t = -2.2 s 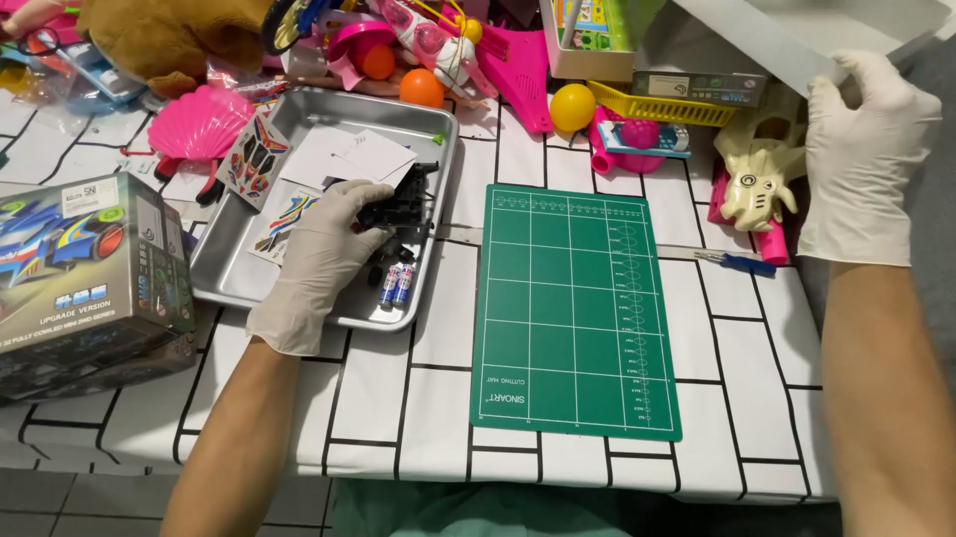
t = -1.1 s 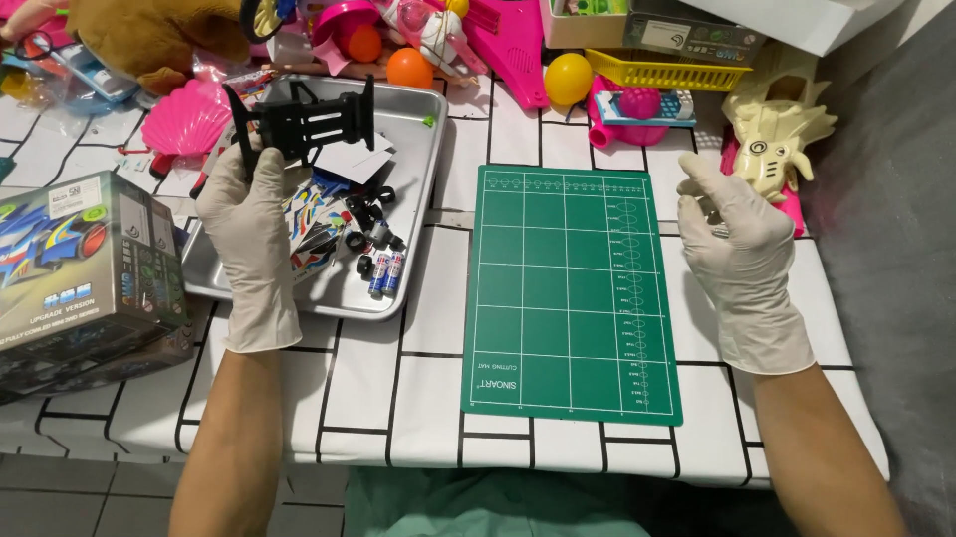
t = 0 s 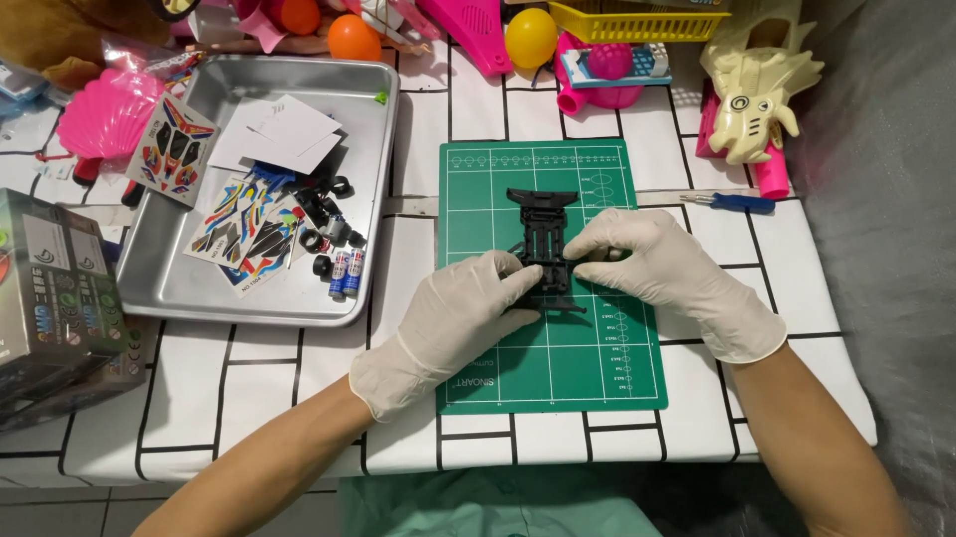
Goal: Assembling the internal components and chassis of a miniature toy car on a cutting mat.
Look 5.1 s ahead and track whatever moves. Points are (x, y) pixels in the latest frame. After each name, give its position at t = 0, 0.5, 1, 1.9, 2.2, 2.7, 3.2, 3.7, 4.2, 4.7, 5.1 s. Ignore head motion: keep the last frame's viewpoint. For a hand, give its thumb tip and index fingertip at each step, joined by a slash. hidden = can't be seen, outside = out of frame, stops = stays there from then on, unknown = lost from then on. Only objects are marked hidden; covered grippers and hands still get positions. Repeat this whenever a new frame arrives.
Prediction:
small silver motor: (338, 231) (338, 231) (338, 231) hidden hidden (332, 226) (301, 222) (437, 242) (539, 289) (564, 258) (576, 246)
left hand: (530, 313)/(537, 272) (520, 295)/(528, 260) (519, 295)/(524, 264) (332, 213)/(327, 196) (337, 236)/(335, 212) (334, 234)/(330, 205) (300, 231)/(307, 199) (436, 259)/(455, 201) (524, 287)/(542, 214) (343, 183)/(353, 161) (324, 233)/(328, 222)
right hand: (581, 271)/(562, 251) (569, 270)/(555, 251) (569, 270)/(559, 259) (588, 243)/(578, 231) (588, 243)/(580, 230) (589, 244)/(579, 234) (590, 244)/(580, 233) (567, 261)/(551, 236) (536, 283)/(521, 259) (563, 265)/(549, 240) (573, 257)/(561, 228)

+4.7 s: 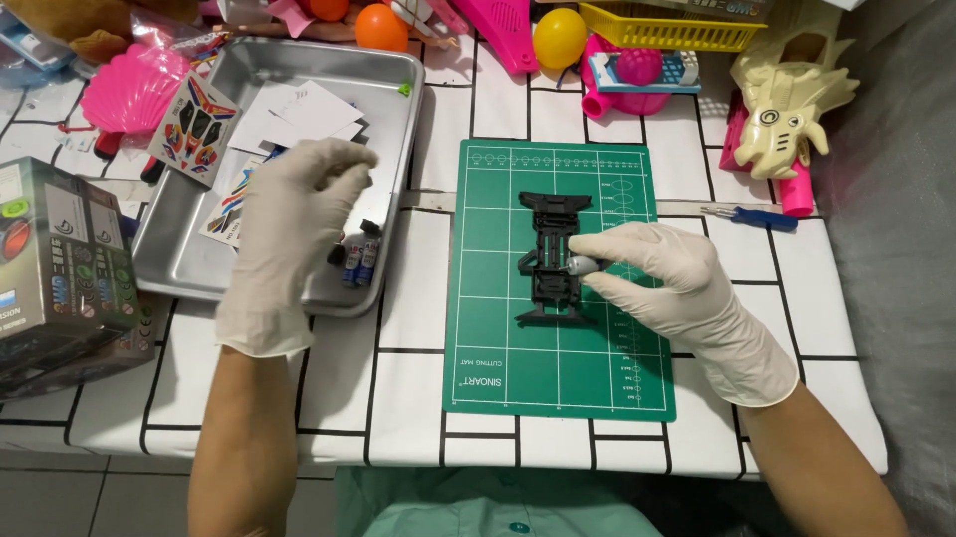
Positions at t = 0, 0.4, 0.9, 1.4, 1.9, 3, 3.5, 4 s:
small silver motor: (583, 264) (594, 252) (605, 243) (598, 236) (586, 239) (582, 242) (582, 246) (585, 263)
left hand: (364, 174)/(375, 152) (340, 223)/(344, 212) (393, 207)/(392, 187) (573, 245)/(573, 222) (574, 252)/(568, 225) (568, 257)/(563, 228) (563, 251)/(564, 230) (567, 274)/(569, 250)
right hand: (581, 271)/(569, 245) (591, 263)/(581, 233) (598, 255)/(591, 221) (594, 247)/(588, 211) (586, 251)/(578, 214) (582, 257)/(578, 222) (577, 259)/(575, 225) (574, 279)/(569, 246)

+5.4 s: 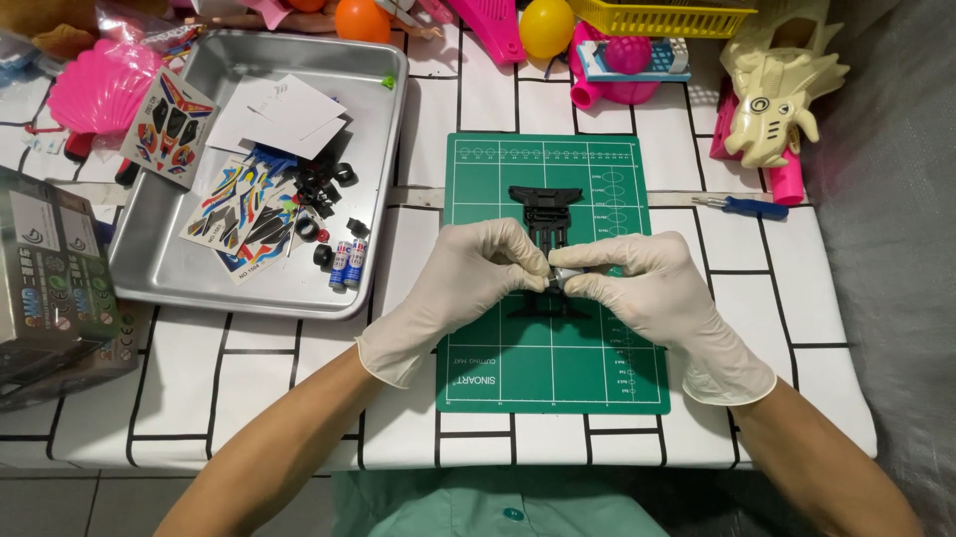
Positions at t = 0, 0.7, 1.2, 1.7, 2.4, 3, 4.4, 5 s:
small silver motor: (565, 274) (575, 263) (571, 253) (566, 252) stops
left hand: (557, 281)/(546, 264) (556, 267)/(554, 251) (576, 265)/(566, 229) (570, 267)/(563, 225) (565, 270)/(568, 244) (567, 275)/(568, 249) (567, 266)/(557, 220) (577, 274)/(565, 220)
right hand: (558, 286)/(553, 257) (563, 273)/(561, 239) (560, 269)/(563, 212) (576, 263)/(578, 218) (586, 257)/(584, 209) (585, 258)/(582, 211) (570, 269)/(586, 202) (559, 280)/(558, 235)

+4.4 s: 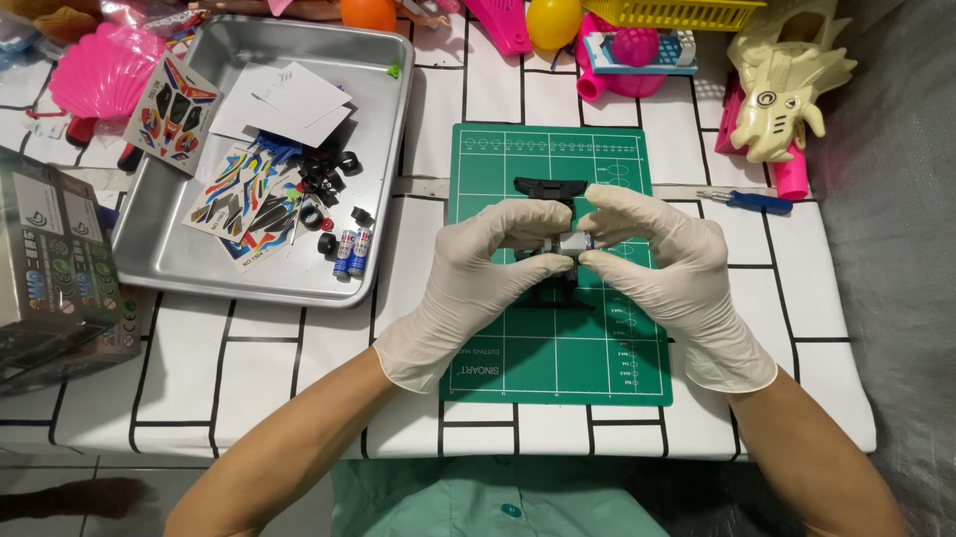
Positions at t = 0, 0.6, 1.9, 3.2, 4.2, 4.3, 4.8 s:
small silver motor: (574, 242) (574, 248) (621, 263) stops
tiny white pinion gear: (548, 245) (551, 245) (600, 265) stops
thin metal axle: hidden hidden hidden hidden (332, 190) (415, 196) (567, 264)
left hand: (575, 255)/(567, 208) (585, 263)/(575, 208) (382, 177)/(375, 191) (272, 223)/(286, 205) (317, 201)/(335, 188) (389, 202)/(402, 194) (556, 278)/(567, 256)
right hand: (578, 259)/(595, 191) (567, 269)/(567, 224) (618, 273)/(603, 248) (607, 268)/(601, 229) (603, 248)/(602, 223) (598, 253)/(592, 227) (564, 268)/(561, 236)

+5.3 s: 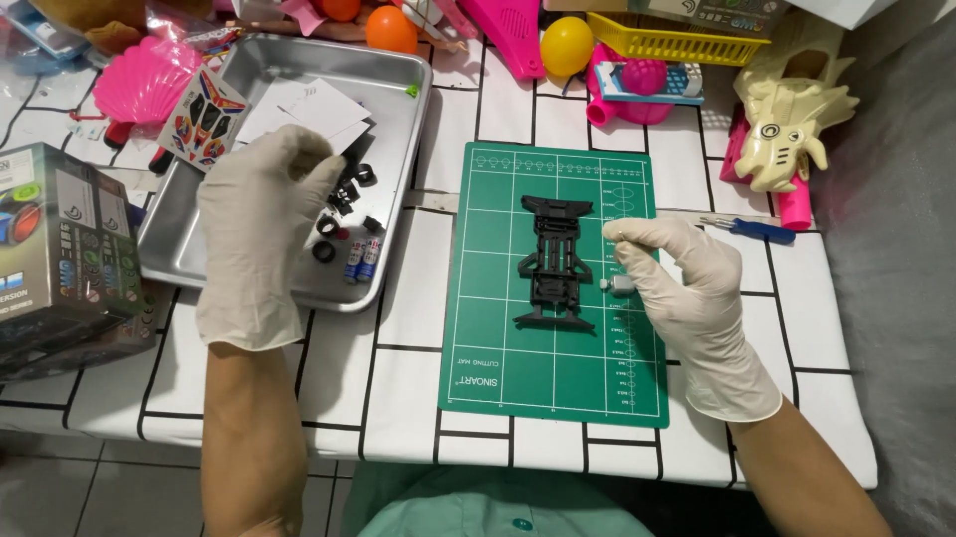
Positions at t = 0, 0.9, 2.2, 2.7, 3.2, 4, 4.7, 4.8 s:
thin metal axle: (611, 242) (604, 244) (574, 274) (575, 275) hidden hidden hidden hidden
small black wheel hub: hidden (327, 184) (562, 271) (562, 277) (562, 277) (557, 278) stops
left hand: (338, 164)/(330, 153) (323, 196)/(320, 168) (565, 279)/(574, 243) (561, 284)/(575, 252) (560, 281)/(575, 252) (558, 284)/(566, 250) (552, 285)/(558, 252) (552, 289)/(559, 254)
right hand: (610, 245)/(607, 237) (609, 240)/(600, 231) (583, 272)/(568, 271) (583, 282)/(568, 293) (579, 275)/(563, 284) (571, 277)/(559, 278) (578, 272)/(558, 271) (580, 272)/(562, 276)

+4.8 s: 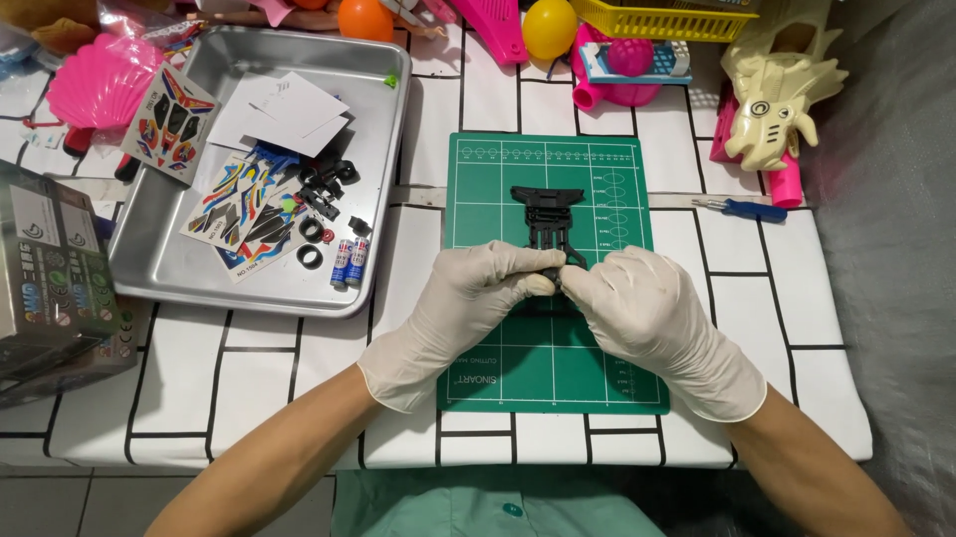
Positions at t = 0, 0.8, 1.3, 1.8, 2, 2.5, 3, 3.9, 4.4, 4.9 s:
small black wheel hub: (554, 277) (555, 285) (555, 283) (568, 264) (575, 255) (568, 261) (568, 262) (570, 269) (569, 278) (569, 281)
black rubber tire: (347, 172) (347, 172) (347, 172) (347, 172) (348, 171) (351, 169) (366, 176) (555, 268) (561, 278) (561, 281)
left hand: (552, 285)/(557, 250) (560, 296)/(560, 259) (559, 297)/(556, 257) (502, 226)/(496, 199) (348, 170)/(340, 147) (348, 179)/(345, 161) (361, 185)/(358, 165) (564, 288)/(566, 237) (565, 292)/(566, 246) (567, 298)/(568, 251)
right hand: (580, 267)/(561, 272) (569, 279)/(551, 279) (568, 277)/(550, 273) (576, 261)/(572, 256) (584, 255)/(579, 255) (576, 257)/(571, 259) (577, 257)/(569, 257) (578, 266)/(563, 260) (573, 271)/(568, 271) (575, 273)/(570, 276)

